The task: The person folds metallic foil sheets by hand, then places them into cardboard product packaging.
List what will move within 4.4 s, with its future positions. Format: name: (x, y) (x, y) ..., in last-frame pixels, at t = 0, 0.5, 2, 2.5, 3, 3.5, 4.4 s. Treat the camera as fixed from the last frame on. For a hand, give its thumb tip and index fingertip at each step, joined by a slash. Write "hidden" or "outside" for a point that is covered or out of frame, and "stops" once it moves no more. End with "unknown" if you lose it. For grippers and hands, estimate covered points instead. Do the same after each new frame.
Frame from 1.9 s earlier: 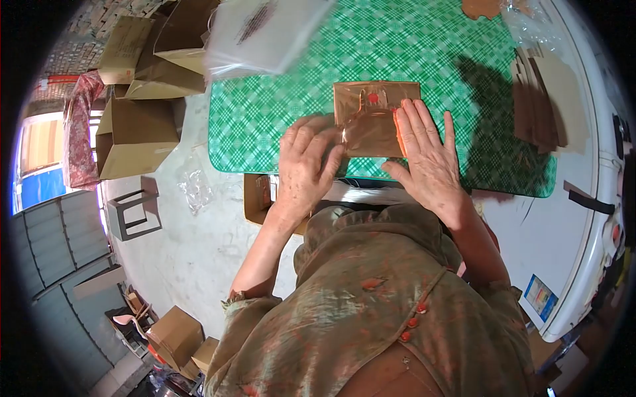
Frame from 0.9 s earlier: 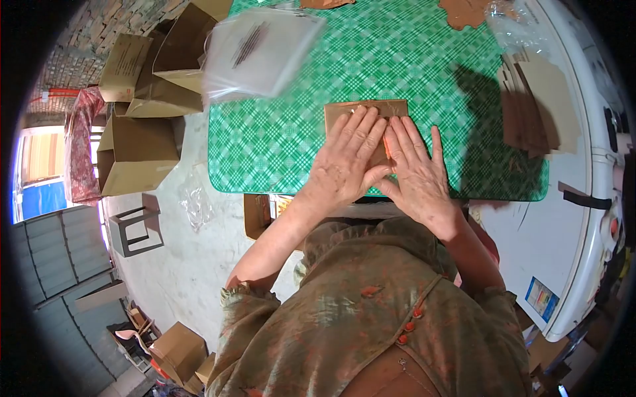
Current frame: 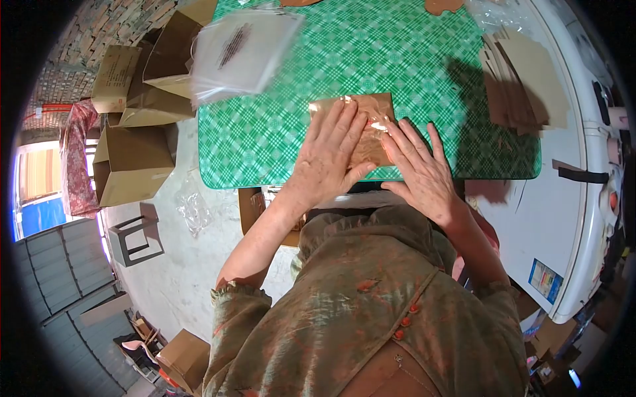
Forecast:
folded copper foil sheet: (353, 131) (355, 154) (359, 159) stops
beige cardboard card with hang slot: hidden hidden hidden (542, 80) (541, 82) (540, 81) (431, 52)
left hand: (374, 166)/(365, 113) (350, 187)/(367, 151) (337, 184)/(355, 171) stops
right hand: (386, 187)/(387, 135) (397, 182)/(386, 164) outside/(514, 384) (511, 46)/(520, 48) (517, 50)/(519, 53) (505, 38)/(515, 49) outside

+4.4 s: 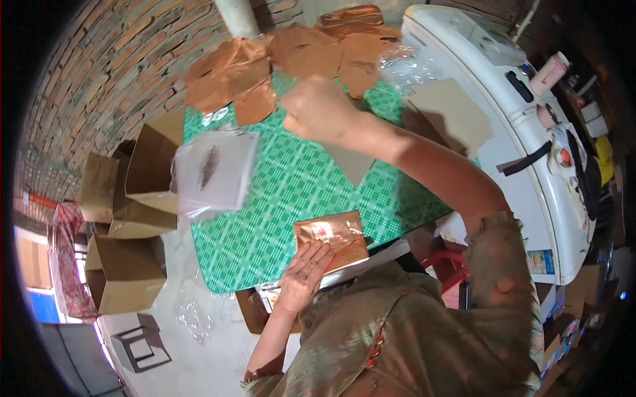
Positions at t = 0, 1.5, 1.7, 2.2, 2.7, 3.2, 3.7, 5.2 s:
folded copper foil sheet: (331, 243) (338, 282) (342, 291) (346, 295) stops
beige cardboard card with hang slot: (356, 149) (335, 205) (337, 212) (343, 210) (336, 212) (336, 199) (334, 219) (333, 203)
small cardboard punch-out scrap: hidden hidden hidden (333, 173) (321, 138) stops
left hand: (321, 265)/(330, 254) (323, 305)/(329, 290) (322, 309)/(328, 296) (325, 313)/(331, 297) (327, 313)/(332, 295) (333, 311)/(336, 293) stops
right hand: (289, 123)/(294, 109) (339, 177)/(333, 162) (341, 181)/(339, 167) (336, 171)/(333, 167) (333, 176)/(327, 172) (335, 167)/(327, 154) (362, 221)/(348, 178) (407, 152)/(406, 145)

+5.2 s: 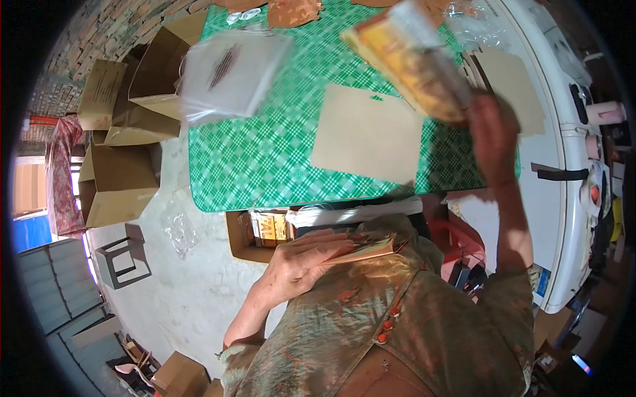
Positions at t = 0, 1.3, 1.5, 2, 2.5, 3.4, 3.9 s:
folded copper foil sheet: (360, 250) (364, 253) (362, 250) (357, 239) (348, 230) (311, 195) (325, 196)
beige cardboard card with hang slot: (368, 133) (367, 150) (356, 124) stops
cardboard card with yellow printed face: (409, 62) (503, 79) stops
small white ribbon coil: hidden hidden hidden hidden hidden (249, 14) (306, 13)
left hand: (340, 265)/(348, 243) (344, 267)/(352, 246) (341, 265)/(349, 242) (336, 254)/(345, 232) (326, 245)/(333, 225) (294, 212)/(303, 196) (297, 216)/(303, 200)
right hand: (472, 106)/(471, 98) (426, 161)/(421, 152) (401, 149)/(395, 137) (395, 141)/(387, 124) (378, 88)/(372, 57) (258, 13)/(259, 14) (312, 11)/(314, 11)

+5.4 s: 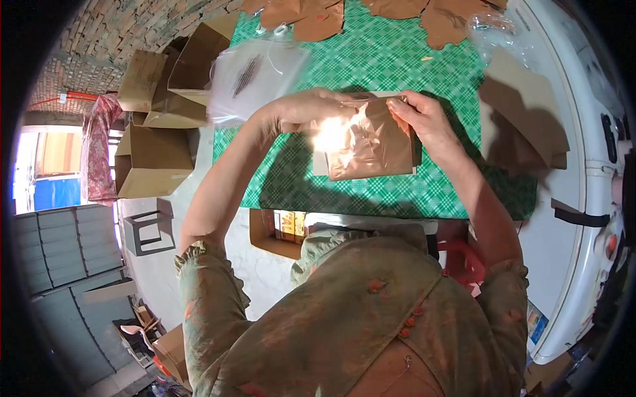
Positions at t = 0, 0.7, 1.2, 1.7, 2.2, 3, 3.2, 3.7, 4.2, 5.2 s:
left hand: (357, 112)/(365, 111) (329, 102)/(340, 107) (332, 97)/(342, 111) (332, 107)/(336, 109) (335, 114)/(330, 105) (385, 151)/(378, 112) (386, 152)/(380, 113) (386, 151)/(380, 113) (377, 143)/(377, 109) (360, 134)/(358, 99)
right hand: (388, 100)/(387, 111) (393, 92)/(386, 106) (390, 100)/(392, 110) (388, 97)/(399, 109) (383, 96)/(397, 105) (387, 100)/(396, 104) (387, 98)/(396, 103) (390, 125)/(387, 100) (393, 140)/(394, 104) (351, 138)/(362, 97)

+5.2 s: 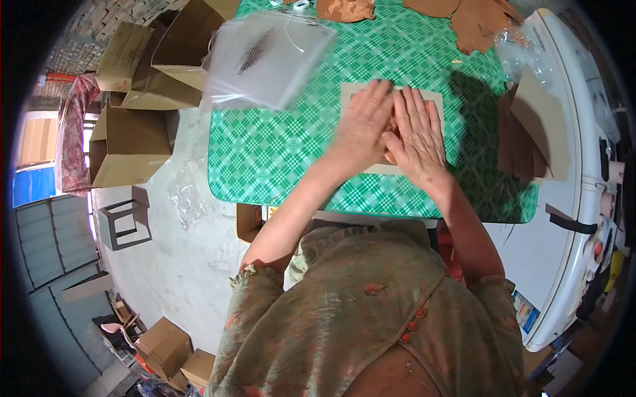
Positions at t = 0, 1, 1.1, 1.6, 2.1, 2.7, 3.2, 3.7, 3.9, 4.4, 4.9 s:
left hand: (393, 131)/(396, 93) (345, 127)/(350, 98) (345, 126)/(350, 98) (342, 125)/(354, 101) (352, 129)/(360, 108) (350, 133)/(361, 112) (355, 116)/(354, 110) (349, 143)/(357, 128) (350, 144)/(359, 127) (348, 153)/(359, 135) (399, 135)/(377, 85)
right hand: (382, 133)/(397, 91) (368, 138)/(378, 95) (370, 138)/(378, 95) (369, 139)/(375, 96) (366, 143)/(368, 102) (364, 146)/(365, 105) (364, 146)/(364, 106) (365, 146)/(363, 106) (364, 147)/(363, 109) (364, 148)/(362, 112) (370, 145)/(368, 110)

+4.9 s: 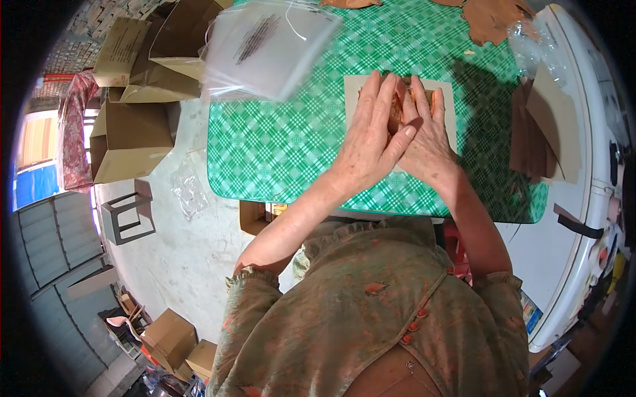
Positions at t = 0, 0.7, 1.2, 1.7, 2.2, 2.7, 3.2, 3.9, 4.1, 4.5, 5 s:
folded copper foil sheet: (399, 124) (401, 125) (399, 125) (405, 138) (406, 178) (401, 180) (403, 180) (402, 186) (400, 184) stops
beige cardboard card with hang slot: (400, 123) (400, 123) (400, 125) (407, 139) (405, 176) (403, 177) (404, 179) (404, 185) (402, 182) stops
left hand: (410, 130)/(386, 76) (410, 124)/(392, 84) (396, 125)/(389, 86) (400, 139)/(388, 100) (402, 183)/(392, 144) (397, 187)/(391, 145) (395, 189)/(408, 149) (397, 191)/(407, 150) (394, 190)/(404, 149) (352, 178)/(362, 156) (354, 173)/(359, 147)
right hand: (378, 138)/(376, 101) (398, 120)/(402, 83) (402, 123)/(407, 82) (458, 136)/(460, 106) (417, 214)/(388, 217) (409, 207)/(381, 210) (410, 206)/(379, 213) (394, 193)/(411, 147) (382, 193)/(403, 142) (382, 194)/(383, 152) (382, 194)/(382, 154)

